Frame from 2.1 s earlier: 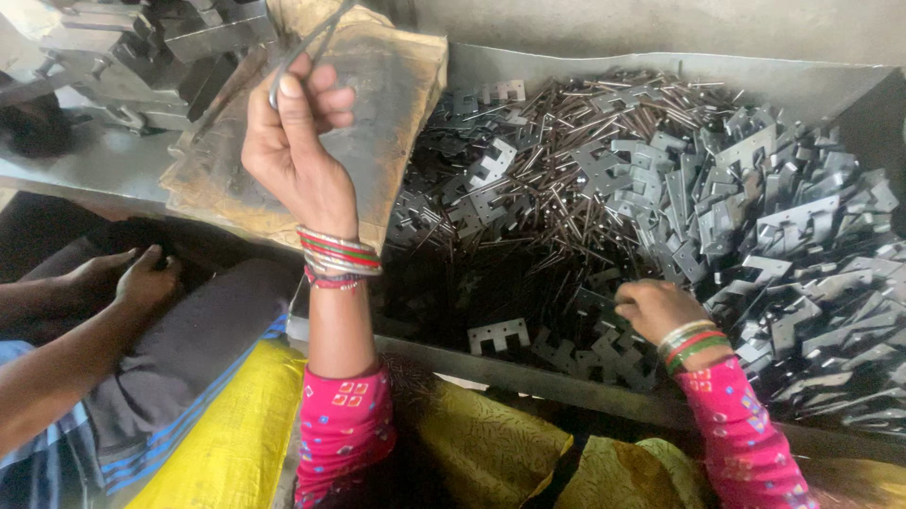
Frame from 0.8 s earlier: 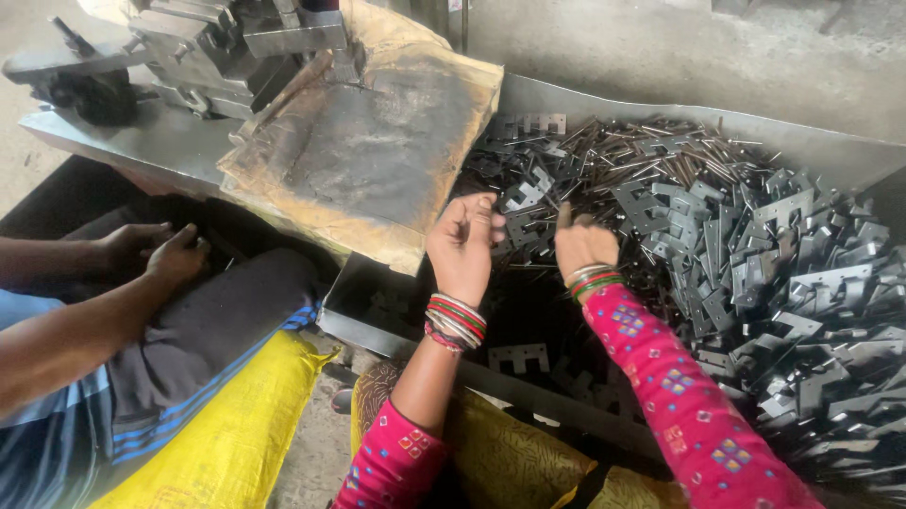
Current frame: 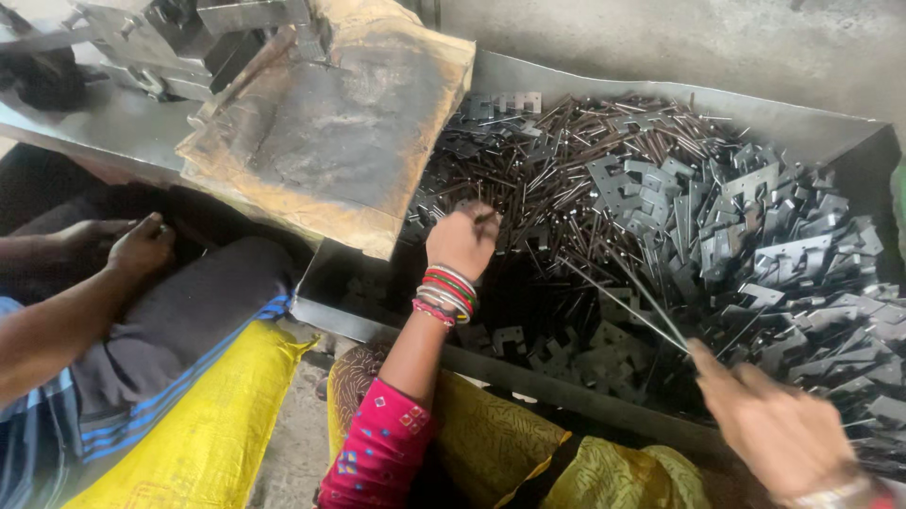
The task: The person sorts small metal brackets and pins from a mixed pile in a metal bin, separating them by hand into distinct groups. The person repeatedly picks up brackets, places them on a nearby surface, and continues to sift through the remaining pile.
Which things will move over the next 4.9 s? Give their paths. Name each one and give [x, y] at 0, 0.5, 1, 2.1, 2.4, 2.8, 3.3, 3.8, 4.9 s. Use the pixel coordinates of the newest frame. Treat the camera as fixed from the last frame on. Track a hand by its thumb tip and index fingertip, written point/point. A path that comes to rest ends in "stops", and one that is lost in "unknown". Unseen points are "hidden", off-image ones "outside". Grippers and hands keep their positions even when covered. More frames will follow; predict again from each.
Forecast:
long metal tongs: [648, 304] [579, 257] [702, 234] [745, 385] [744, 396] [684, 335] [811, 334] [819, 339] [826, 337]
handful of metal brackets: hidden hidden [637, 340] [637, 340] [637, 340] [644, 345] [722, 324] [711, 368] [734, 340]
left hand: [494, 220]/[491, 214] [519, 333]/[516, 324] [508, 332]/[503, 329] [523, 292]/[521, 290] [546, 342]/[554, 329] [537, 351]/[536, 338] [608, 325]/[607, 310] [588, 373]/[602, 344] [594, 342]/[604, 317]
right hand: [709, 400]/[698, 349] [617, 322]/[607, 271] [783, 313]/[766, 259] [886, 469]/[826, 417] [892, 487]/[840, 432] [774, 416]/[764, 372] [866, 431]/[884, 399] [849, 436]/[873, 416] [846, 436]/[865, 418]

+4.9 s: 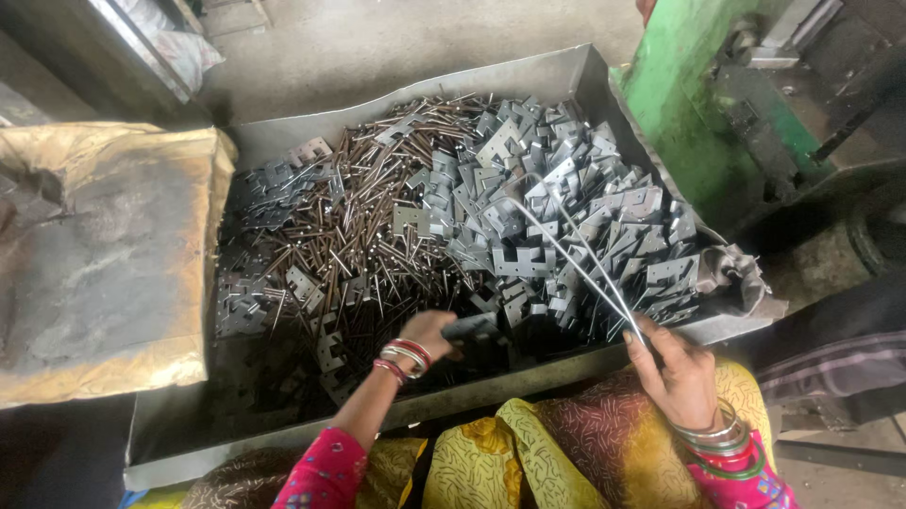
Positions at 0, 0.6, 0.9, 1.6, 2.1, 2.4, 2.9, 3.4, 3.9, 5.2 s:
long metal tongs: [583, 262] [611, 241] [599, 243] [562, 143] [581, 140] [562, 178] [475, 179] [517, 161] [435, 227] [402, 228]
handful of metal brackets: [471, 328] [464, 163] hidden hidden hidden hidden hidden hidden hidden hidden
left hand: [455, 346]/[457, 317] [466, 173]/[457, 151] [470, 158]/[438, 142] [420, 236]/[398, 218] [423, 239]/[411, 224] [430, 239]/[412, 217] [431, 239]/[403, 217] [484, 225]/[465, 186] [429, 220]/[436, 181] [436, 233]/[414, 233]
right hand: [631, 337]/[635, 314] [643, 330]/[654, 312] [631, 330]/[644, 300] [562, 187]/[565, 172] [589, 188]/[584, 159] [576, 234]/[573, 200] [528, 227]/[512, 192] [573, 215]/[555, 180] [426, 250]/[429, 237] [406, 244]/[400, 254]

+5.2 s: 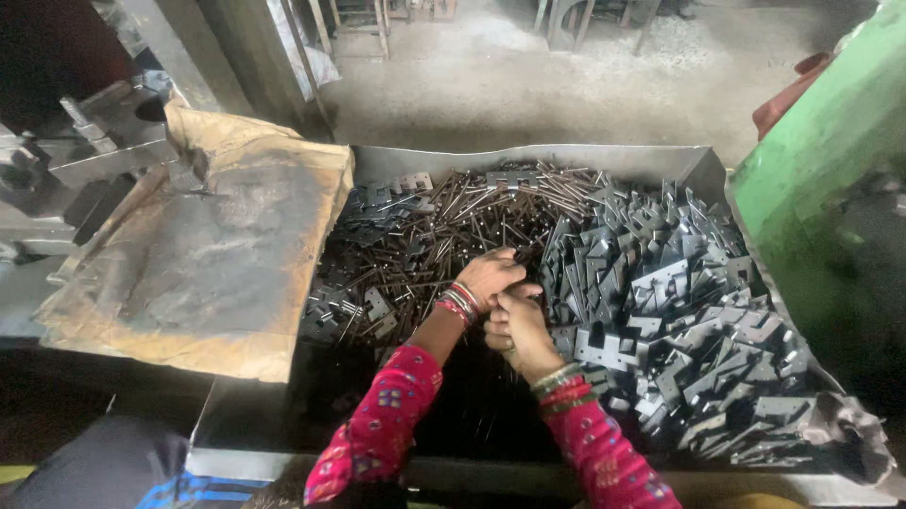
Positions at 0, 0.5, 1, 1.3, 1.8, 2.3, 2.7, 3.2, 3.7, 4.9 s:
long metal tongs: [501, 276] [464, 332] [476, 308] [527, 280] [517, 396] [533, 350] [548, 446] [499, 297] [493, 395] [543, 296]
left hand: [533, 289]/[509, 283] [521, 400]/[483, 392] [537, 370]/[513, 361] [570, 326]/[542, 320] [584, 490]/[552, 492] [601, 407]/[583, 396] outside [557, 348]/[557, 331] [558, 473]/[545, 468] [481, 345]/[477, 309]
right hand: [502, 293]/[495, 303] [487, 409]/[487, 426] [511, 388]/[509, 411] [532, 325]/[542, 336] outside/[557, 508] [558, 413]/[567, 427] outside [555, 367]/[547, 388] [541, 479]/[533, 475] [546, 349]/[539, 376]

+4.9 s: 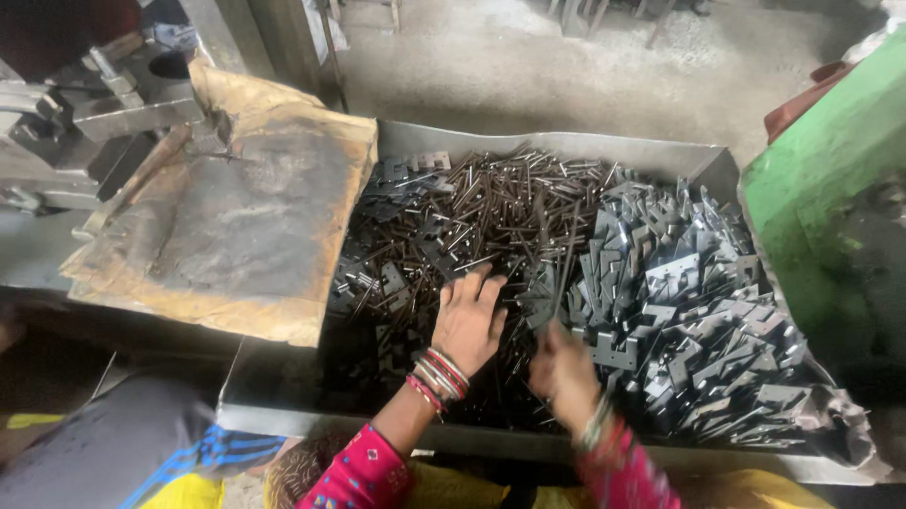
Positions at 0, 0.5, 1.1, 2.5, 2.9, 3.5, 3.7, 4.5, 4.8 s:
long metal tongs: [555, 276] [577, 383] [525, 212] [530, 387] [526, 380] [476, 350] [424, 268] [402, 304] [394, 317]
left hand: [500, 314]/[500, 280] [492, 325]/[491, 293] [443, 287]/[434, 262] [578, 499]/[593, 464] [570, 469]/[594, 434] [537, 429]/[543, 372] [460, 356]/[464, 295] [450, 349]/[446, 301] [459, 355]/[454, 309]
right hand: [554, 325]/[546, 348] [586, 435]/[583, 460] [547, 272]/[550, 247] [594, 482]/[586, 457] [596, 489]/[590, 452] [546, 424]/[542, 412] [475, 339]/[479, 303] [391, 296]/[394, 286] [455, 346]/[447, 332]

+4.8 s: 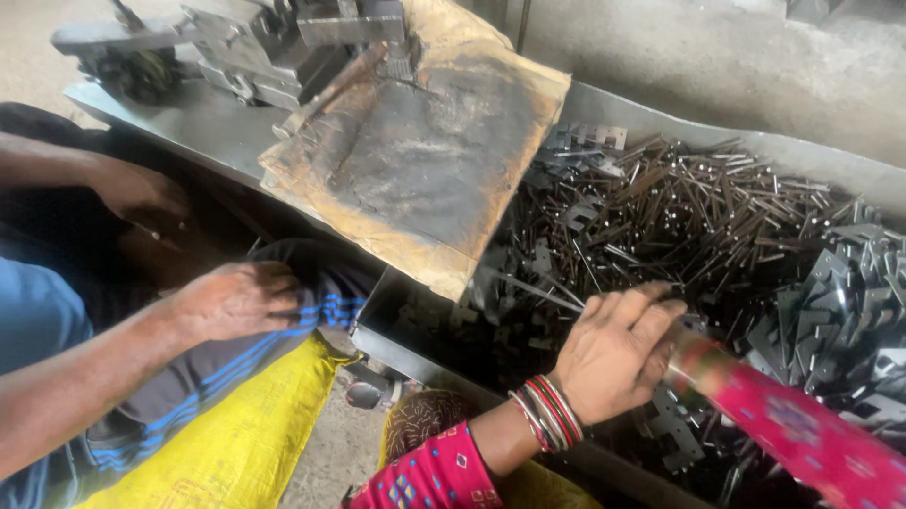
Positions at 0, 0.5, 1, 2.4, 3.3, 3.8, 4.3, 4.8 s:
long metal tongs: [545, 290] [588, 272] hidden hidden hidden [484, 322] [661, 364] [491, 350]
left hand: [658, 357]/[675, 306] [642, 352]/[665, 308] [588, 288]/[587, 264] [635, 319]/[618, 269] [587, 319]/[594, 261] [591, 320]/[599, 261] [507, 263]/[510, 221] [474, 232]/[475, 218]
right hand: [606, 341]/[597, 323] [657, 355]/[650, 336] [596, 294]/[596, 286] [640, 329]/[644, 339] [509, 299]/[512, 293] [551, 346]/[564, 359] [718, 444]/[713, 420] [512, 362]/[519, 367]

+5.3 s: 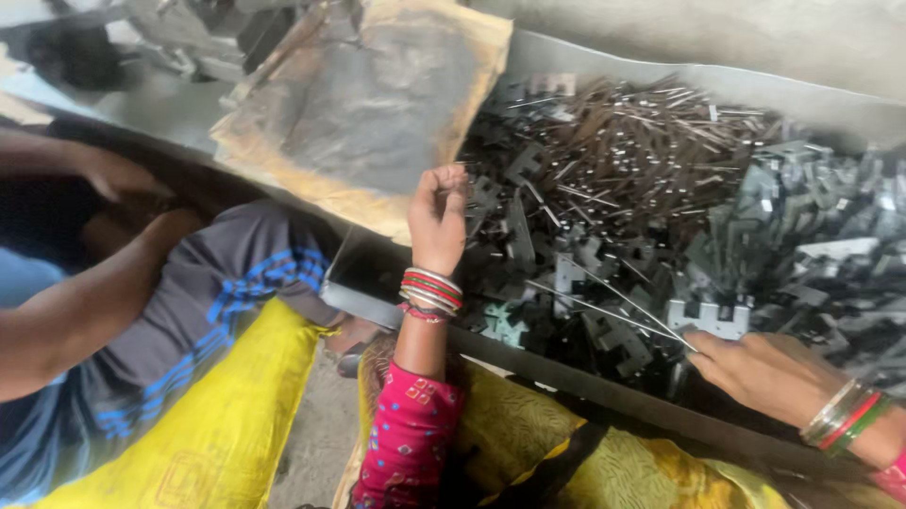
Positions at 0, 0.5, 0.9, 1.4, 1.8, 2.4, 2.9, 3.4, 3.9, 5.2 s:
long metal tongs: [616, 304] [848, 258] outside stops
notched metal hinge bracket: hidden hidden hidden hidden [595, 228] [580, 221] [660, 305] [414, 98] [386, 130] [386, 130]
metal hinge bracket with pin: hidden hidden hidden [743, 318] [774, 297] [782, 280] [678, 283] [419, 98] [395, 135] [395, 135]
notched metal hinge bracket: hidden hidden hidden hidden hidden hidden hidden [532, 164] [544, 163] [590, 221]
dark grey hinge bracket: hidden hidden hidden hidden hidden hidden hidden hidden [683, 274] [750, 295]
left hand: [465, 181]/[465, 171] [561, 270]/[547, 253] [570, 290]/[568, 276] [580, 299]/[571, 278] [572, 231]/[568, 222] [570, 214]/[573, 212] [665, 313]/[653, 279] [403, 125]/[401, 109] [563, 192]/[553, 171] [589, 230]/[602, 211]
right hand: [700, 362]/[688, 334] [803, 337]/[815, 321] [666, 375]/[652, 354] [777, 317]/[770, 308] [748, 296]/[745, 291] [784, 273]/[774, 270] [692, 274]/[659, 278] [680, 316]/[677, 283] [677, 324]/[677, 299] [778, 283]/[789, 281]

